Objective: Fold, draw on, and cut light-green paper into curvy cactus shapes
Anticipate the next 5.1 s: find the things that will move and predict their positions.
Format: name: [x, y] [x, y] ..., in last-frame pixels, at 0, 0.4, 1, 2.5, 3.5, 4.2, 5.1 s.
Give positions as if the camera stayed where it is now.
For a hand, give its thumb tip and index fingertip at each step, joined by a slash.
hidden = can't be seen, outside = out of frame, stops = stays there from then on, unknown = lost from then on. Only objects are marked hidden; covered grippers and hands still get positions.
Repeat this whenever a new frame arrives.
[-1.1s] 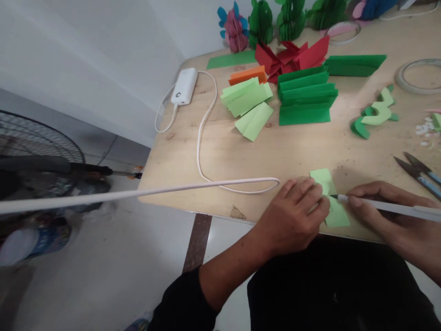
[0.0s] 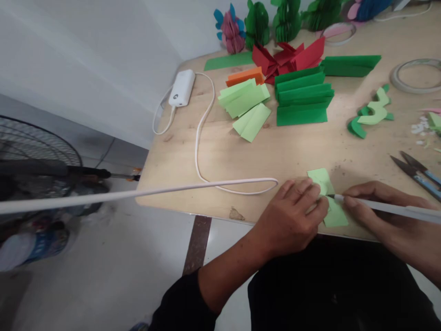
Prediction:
white pen: [387, 208] [388, 209] [392, 215] [394, 215] [399, 221] [403, 227] [404, 233]
right hand: [342, 200]/[343, 201] [343, 201]/[345, 201] [350, 207]/[351, 205] [353, 206]/[354, 206] [357, 211]/[358, 207] [361, 215]/[361, 212] [362, 222]/[363, 219]

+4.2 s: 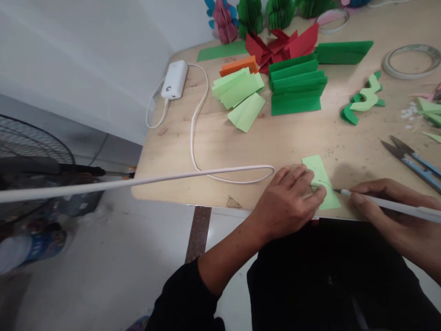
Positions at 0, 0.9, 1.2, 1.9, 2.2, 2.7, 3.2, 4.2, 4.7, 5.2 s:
white pen: [390, 205] [391, 211] [391, 212] [391, 216] [391, 217] [392, 212] [392, 241] [387, 221] [380, 229] [380, 230]
right hand: [351, 196]/[352, 195] [352, 203]/[354, 201] [352, 203]/[354, 201] [351, 206]/[352, 205] [351, 207]/[353, 207] [358, 203]/[358, 203] [349, 211]/[334, 197] [357, 213]/[344, 205] [343, 216]/[342, 212] [340, 216]/[339, 215]

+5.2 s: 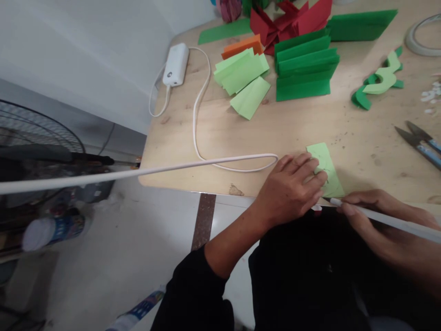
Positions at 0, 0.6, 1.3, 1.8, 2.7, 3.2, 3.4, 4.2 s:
white pen: [386, 219] [388, 219] [392, 219] [394, 219] [400, 212] [404, 208] [406, 206] [407, 214]
right hand: [344, 205]/[343, 204] [349, 205]/[346, 204] [351, 204]/[349, 204] [352, 202]/[350, 203] [359, 196]/[359, 198] [364, 190]/[364, 191] [366, 189]/[366, 190] [362, 193]/[363, 194]

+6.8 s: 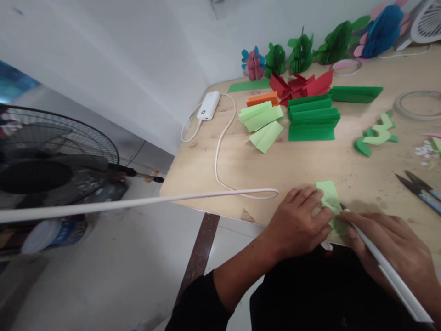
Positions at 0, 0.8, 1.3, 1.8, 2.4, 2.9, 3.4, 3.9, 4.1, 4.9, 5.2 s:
white pen: [386, 265] [381, 256] [380, 255] [384, 252] [384, 229] [370, 206] [368, 206] [366, 206] [367, 206] [368, 208] [368, 209]
left hand: [331, 229]/[325, 213] [316, 237]/[324, 209] [312, 239]/[323, 209] [312, 239]/[323, 209] unknown
right hand: [350, 229]/[337, 221] [350, 229]/[339, 219] [351, 229]/[340, 220] [352, 226]/[342, 217] [355, 217]/[343, 208] [338, 199]/[338, 200] [334, 198]/[335, 199] stops

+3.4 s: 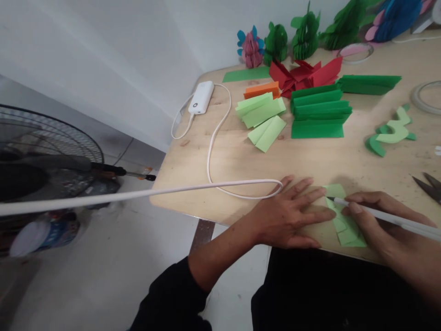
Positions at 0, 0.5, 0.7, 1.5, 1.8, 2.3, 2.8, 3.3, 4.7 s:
white pen: [388, 217] [386, 217] [386, 217] [388, 219] [389, 222] [393, 228] [396, 232] [400, 234] [390, 219]
right hand: [348, 207]/[347, 205] [345, 206]/[344, 204] [346, 207]/[345, 205] [345, 207]/[344, 205] [348, 209]/[347, 206] [355, 215]/[352, 212] [357, 219]/[357, 216] [360, 216]/[348, 204] [354, 210]/[356, 217]

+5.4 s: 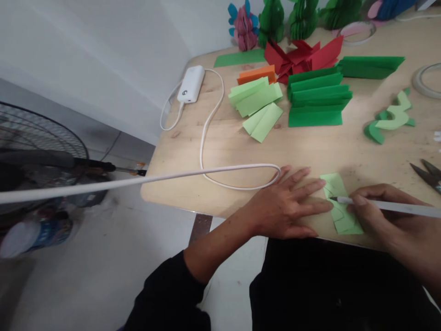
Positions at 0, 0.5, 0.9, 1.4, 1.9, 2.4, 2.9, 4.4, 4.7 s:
white pen: [389, 206] [389, 208] [390, 206] [390, 206] [392, 207] [393, 206] [393, 206] [404, 267] [400, 272]
right hand: [352, 198]/[353, 204] [350, 199]/[350, 205] [352, 199]/[353, 205] [352, 198]/[353, 204] [353, 199]/[354, 204] [358, 198]/[359, 204] [356, 197]/[358, 201] [360, 232]/[346, 216] [354, 230]/[343, 218]

